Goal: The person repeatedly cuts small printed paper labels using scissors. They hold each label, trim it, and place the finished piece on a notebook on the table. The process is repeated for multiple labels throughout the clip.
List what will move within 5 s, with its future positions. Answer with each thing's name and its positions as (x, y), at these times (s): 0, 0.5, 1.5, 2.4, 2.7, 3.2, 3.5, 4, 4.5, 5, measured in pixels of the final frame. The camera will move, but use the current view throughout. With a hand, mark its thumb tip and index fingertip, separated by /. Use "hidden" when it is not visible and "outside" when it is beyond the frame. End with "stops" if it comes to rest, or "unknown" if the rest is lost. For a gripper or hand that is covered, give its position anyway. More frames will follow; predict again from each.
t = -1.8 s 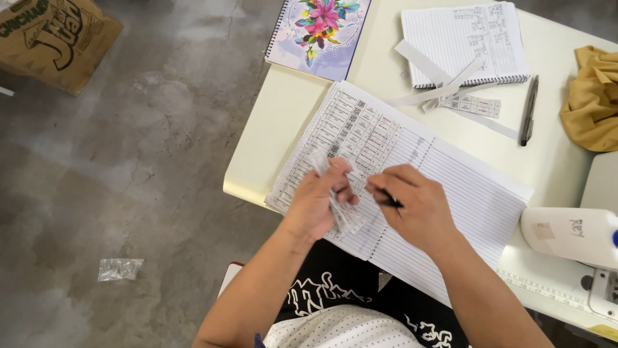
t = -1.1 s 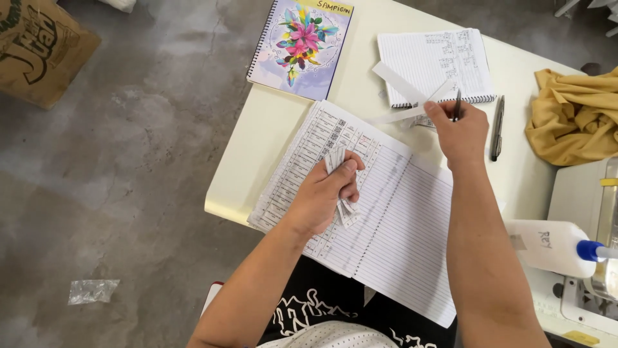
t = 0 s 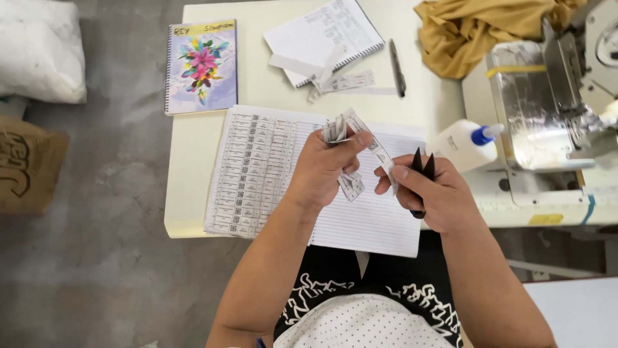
black thread snips: (421, 179) (480, 231) (584, 198) outside outside outside outside outside outside outside
bundle of printed paper labels: (342, 155) (416, 196) (550, 192) (559, 203) (557, 210) (559, 207) (564, 218) outside outside outside
printed paper label strip: (373, 147) (451, 224) (594, 187) (617, 202) outside outside outside outside outside outside
left hand: (369, 139)/(366, 139) (455, 194)/(452, 189) (565, 196)/(568, 202) (587, 213)/(584, 219) (579, 223)/(572, 231) (579, 217)/(574, 232) (568, 228)/(566, 229) (611, 206)/(614, 200) (609, 211)/outside (615, 208)/outside
right hand: (396, 172)/(382, 172) (459, 235)/(454, 212) (590, 201)/(572, 195) (603, 203)/(598, 206) outside outside outside outside outside outside

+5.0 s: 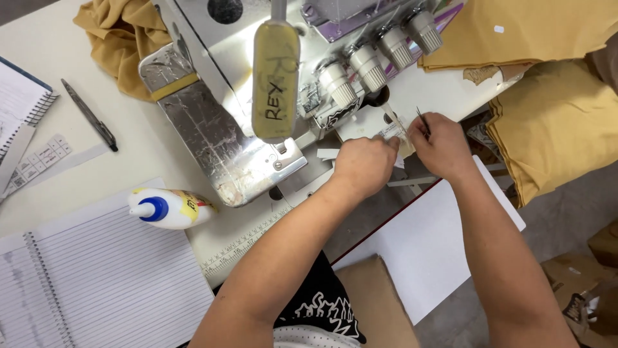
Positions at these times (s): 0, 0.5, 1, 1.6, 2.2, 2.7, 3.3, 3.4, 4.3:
black thread snips: (424, 126) (412, 115) (416, 109) (434, 102) (436, 142) (419, 129) (414, 129) (413, 128) (433, 117)
bundle of printed paper labels: (396, 159) (392, 162) (331, 150) (330, 150) (390, 164) stops
right hand: (414, 127)/(416, 130) (409, 128)/(416, 133) (408, 122)/(418, 130) (411, 115)/(421, 115) (429, 127)/(427, 137) (419, 115)/(414, 137) (416, 122)/(414, 136) (416, 122)/(414, 137) (408, 123)/(426, 126)

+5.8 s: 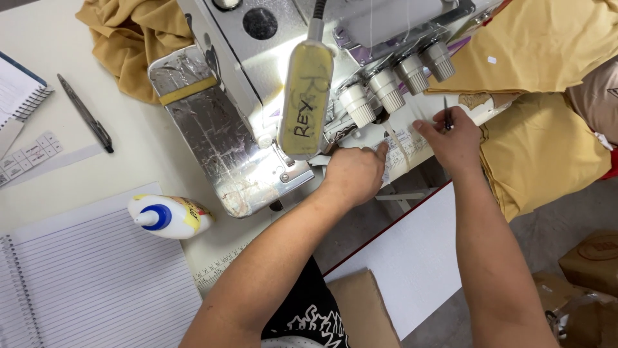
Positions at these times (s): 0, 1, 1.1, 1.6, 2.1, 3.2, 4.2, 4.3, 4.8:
black thread snips: (447, 118) (253, 283) (210, 307) (106, 294) (52, 274) (28, 259) (93, 316) (92, 304) (87, 329)
bundle of printed paper labels: (322, 160) outside outside outside outside outside outside outside outside
printed paper label strip: hidden outside outside outside outside (37, 243) outside stops
left hand: (373, 175)/(379, 148) outside outside outside outside outside outside outside outside
right hand: (419, 122)/(436, 122) (235, 288)/(232, 286) (189, 318)/(193, 312) (77, 309)/(92, 298) (16, 280)/(33, 279) outside (58, 343)/(56, 303) (62, 318)/(59, 315) (69, 310)/(48, 297)

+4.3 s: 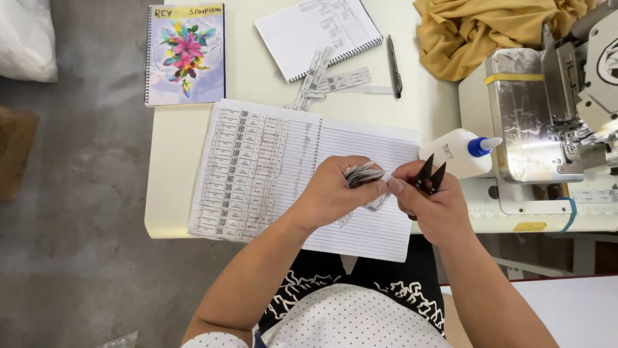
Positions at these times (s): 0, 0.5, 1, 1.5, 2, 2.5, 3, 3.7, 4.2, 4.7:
black thread snips: (427, 183) (405, 197) (399, 193) (397, 186) (431, 201) (577, 212) (558, 177) (474, 249) (452, 221) (375, 177)
bundle of printed paper labels: (360, 179) (349, 175) (355, 172) (357, 171) (370, 173) (353, 188) (358, 192) (401, 224) (391, 225) (315, 201)
left hand: (380, 188)/(385, 186) (368, 177)/(366, 183) (370, 175)/(369, 186) (370, 173)/(369, 183) (386, 177)/(377, 184) (371, 192)/(367, 199) (376, 195)/(378, 196) (418, 233)/(417, 239) (398, 195)/(404, 212) (329, 194)/(334, 205)
right hand: (394, 183)/(394, 180) (413, 179)/(381, 166) (399, 182)/(383, 174) (398, 179)/(385, 171) (423, 199)/(412, 190) (578, 215)/(565, 204) (544, 194)/(555, 191) (460, 268)/(456, 237) (420, 229)/(424, 208) (343, 188)/(343, 168)

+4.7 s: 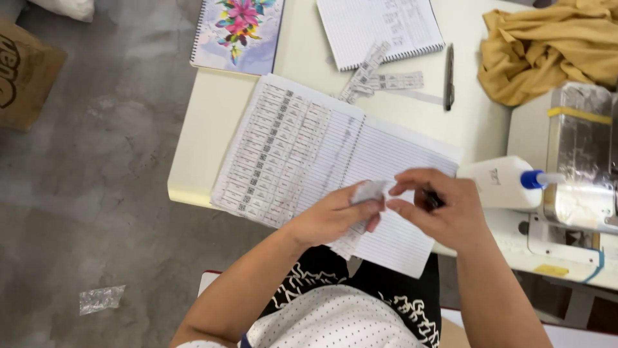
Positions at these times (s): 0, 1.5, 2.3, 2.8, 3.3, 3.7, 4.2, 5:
black thread snips: (431, 198) (437, 94) (559, 264) outside outside outside (604, 295) (602, 266)
bundle of printed paper labels: (360, 208) (341, 151) (489, 241) (582, 280) (574, 260) (559, 248) (558, 246) (563, 245)
printed paper label strip: (368, 67) (400, 79) (511, 258) (610, 285) outside (595, 252) (598, 258) (603, 253)
left hand: (377, 204)/(380, 217) (366, 137)/(365, 144) (519, 258)/(515, 254) (614, 298)/(608, 294) (606, 278)/(599, 273) (585, 257)/(582, 254) (585, 261)/(580, 254) (590, 259)/(585, 255)
right hand: (393, 202)/(398, 181) (412, 133)/(417, 120) (518, 251)/(517, 254) (609, 283)/(612, 282) outside (612, 251)/outside outside/(583, 270) (610, 267)/(590, 264)

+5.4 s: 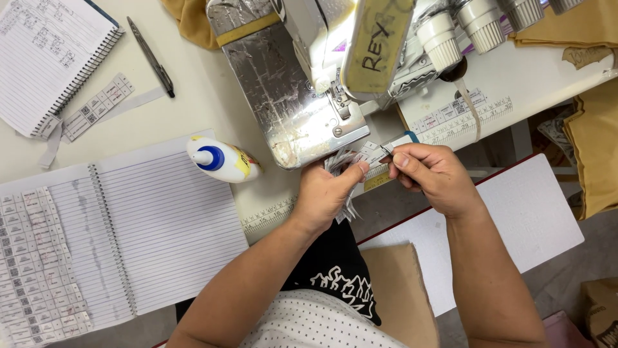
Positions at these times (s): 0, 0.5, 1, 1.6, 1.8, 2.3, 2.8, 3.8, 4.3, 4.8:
black thread snips: (394, 158) (404, 161) (424, 137) (529, 158) (516, 179) (469, 185) (429, 244) (442, 166) (417, 186) (396, 163)
bundle of printed paper labels: (340, 168) (339, 174) (344, 182) (348, 200) (353, 200) (372, 204) (359, 192) (354, 179) (346, 167) (348, 164)
printed paper label strip: (373, 155) (370, 159) (374, 163) (422, 148) (440, 149) (403, 155) (387, 183) (389, 173) (384, 158) (382, 155)
left hand: (367, 166)/(364, 168) (366, 175)/(361, 174) (371, 184)/(367, 189) (367, 190)/(384, 207) (375, 188)/(384, 207) (381, 183)/(394, 180) (384, 169)/(378, 171) (390, 179)/(389, 181) (376, 165)/(373, 165) (374, 160)/(372, 162)
right hand: (399, 154)/(387, 163) (404, 143)/(385, 141) (392, 144)/(391, 140) (489, 142)/(492, 148) (484, 160)/(487, 165) (448, 168)/(452, 166) (413, 225)/(412, 221) (408, 161)/(405, 162) (417, 171)/(389, 166) (396, 157)/(388, 184)

